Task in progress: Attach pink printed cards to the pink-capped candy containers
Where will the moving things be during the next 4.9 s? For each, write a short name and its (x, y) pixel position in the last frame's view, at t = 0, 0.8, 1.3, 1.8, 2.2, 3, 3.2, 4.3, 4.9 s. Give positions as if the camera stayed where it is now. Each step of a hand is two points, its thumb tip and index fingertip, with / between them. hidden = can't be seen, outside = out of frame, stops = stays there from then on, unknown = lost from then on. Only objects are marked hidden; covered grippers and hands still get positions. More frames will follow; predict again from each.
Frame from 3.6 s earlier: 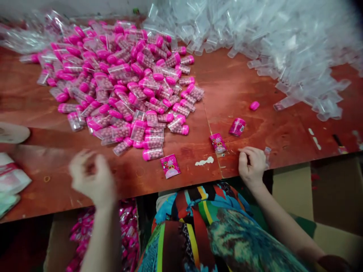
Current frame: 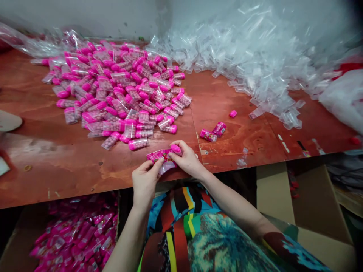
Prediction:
pink-capped candy container: (176, 150) (196, 149) (204, 148) (204, 147) (205, 162) (206, 161) (205, 161) (203, 162) (202, 167)
pink printed card: (164, 156) (182, 155) (188, 155) (191, 150) (191, 151) (193, 153) (193, 152) (194, 153) (190, 154)
left hand: (163, 159)/(161, 164) (186, 151)/(180, 158) (193, 149)/(185, 157) (188, 148)/(184, 156) (188, 146)/(184, 155) (189, 147)/(186, 158) (190, 147)/(188, 159) (204, 160)/(200, 174) (200, 159)/(196, 175)
right hand: (170, 154)/(170, 148) (186, 153)/(190, 147) (195, 150)/(196, 145) (202, 146)/(202, 145) (205, 158)/(202, 160) (205, 163)/(204, 155) (204, 163)/(203, 152) (205, 168)/(201, 155) (204, 163)/(197, 157)

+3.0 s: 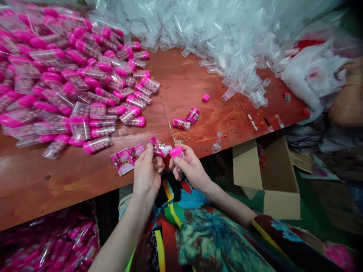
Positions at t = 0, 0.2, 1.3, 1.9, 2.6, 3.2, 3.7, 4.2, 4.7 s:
pink-capped candy container: (177, 155) (177, 155) (174, 157) (174, 162) (176, 160) (164, 159) (166, 156) (164, 154) (162, 154)
pink printed card: (161, 148) (160, 148) (162, 149) (158, 150) (164, 153) (154, 152) (160, 152) (163, 153) (162, 154)
left hand: (155, 143)/(155, 155) (155, 143)/(157, 156) (173, 155)/(171, 169) (169, 155)/(167, 172) (178, 157)/(178, 167) (162, 151)/(166, 164) (168, 155)/(169, 167) (169, 156)/(169, 160) (166, 155)/(157, 146)
right hand: (175, 158)/(176, 148) (174, 158)/(175, 145) (176, 162)/(173, 148) (174, 157)/(169, 152) (182, 149)/(172, 147) (171, 160)/(171, 154) (170, 165)/(170, 155) (175, 159)/(172, 152) (170, 162)/(168, 155)

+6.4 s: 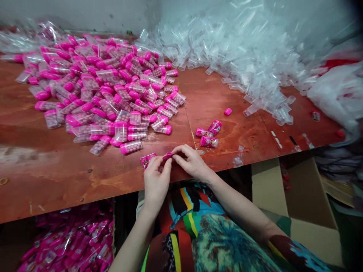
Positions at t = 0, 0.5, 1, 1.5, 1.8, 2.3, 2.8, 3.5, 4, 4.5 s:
pink-capped candy container: (163, 129) (163, 129) (165, 133) (207, 161) (203, 159) (201, 163) (202, 161) (197, 159) (194, 163) (195, 159)
pink printed card: (167, 158) (173, 156) (150, 155) (171, 152) (178, 158) (181, 155) (186, 155) (187, 151) (183, 150) (190, 155)
left hand: (171, 160)/(169, 158) (176, 156)/(174, 169) (151, 154)/(151, 164) (174, 153)/(169, 163) (181, 155)/(177, 162) (183, 150)/(179, 159) (189, 151)/(186, 160) (197, 156)/(193, 166) (195, 155)/(191, 163) (200, 160)/(197, 170)
right hand: (173, 155)/(172, 153) (180, 152)/(177, 149) (167, 136)/(165, 130) (205, 152)/(205, 156) (197, 149)/(196, 151) (200, 161)/(193, 151) (203, 157)/(197, 149) (194, 162)/(193, 150) (198, 166)/(194, 153) (197, 164)/(194, 150)

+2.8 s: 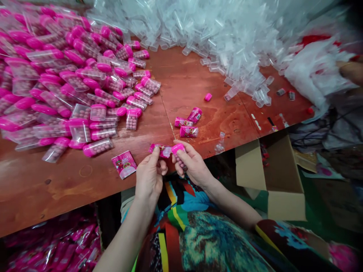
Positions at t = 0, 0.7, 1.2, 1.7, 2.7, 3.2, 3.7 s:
pink-capped candy container: (180, 155) (174, 153) (172, 159) (171, 154) (161, 153) (184, 140) (184, 142)
pink printed card: (161, 151) (161, 147) (156, 146) (165, 150) (162, 153) (184, 140) (184, 142)
left hand: (162, 147)/(163, 156) (172, 151)/(170, 162) (169, 150)/(167, 159) (176, 155)/(175, 165) (161, 150)/(156, 143) (181, 137)/(170, 127) (137, 169)/(134, 161)
right hand: (178, 151)/(174, 142) (171, 158)/(170, 144) (175, 162)/(173, 147) (174, 160)/(171, 144) (169, 159)/(165, 148) (194, 146)/(196, 132) (136, 128)/(139, 113)

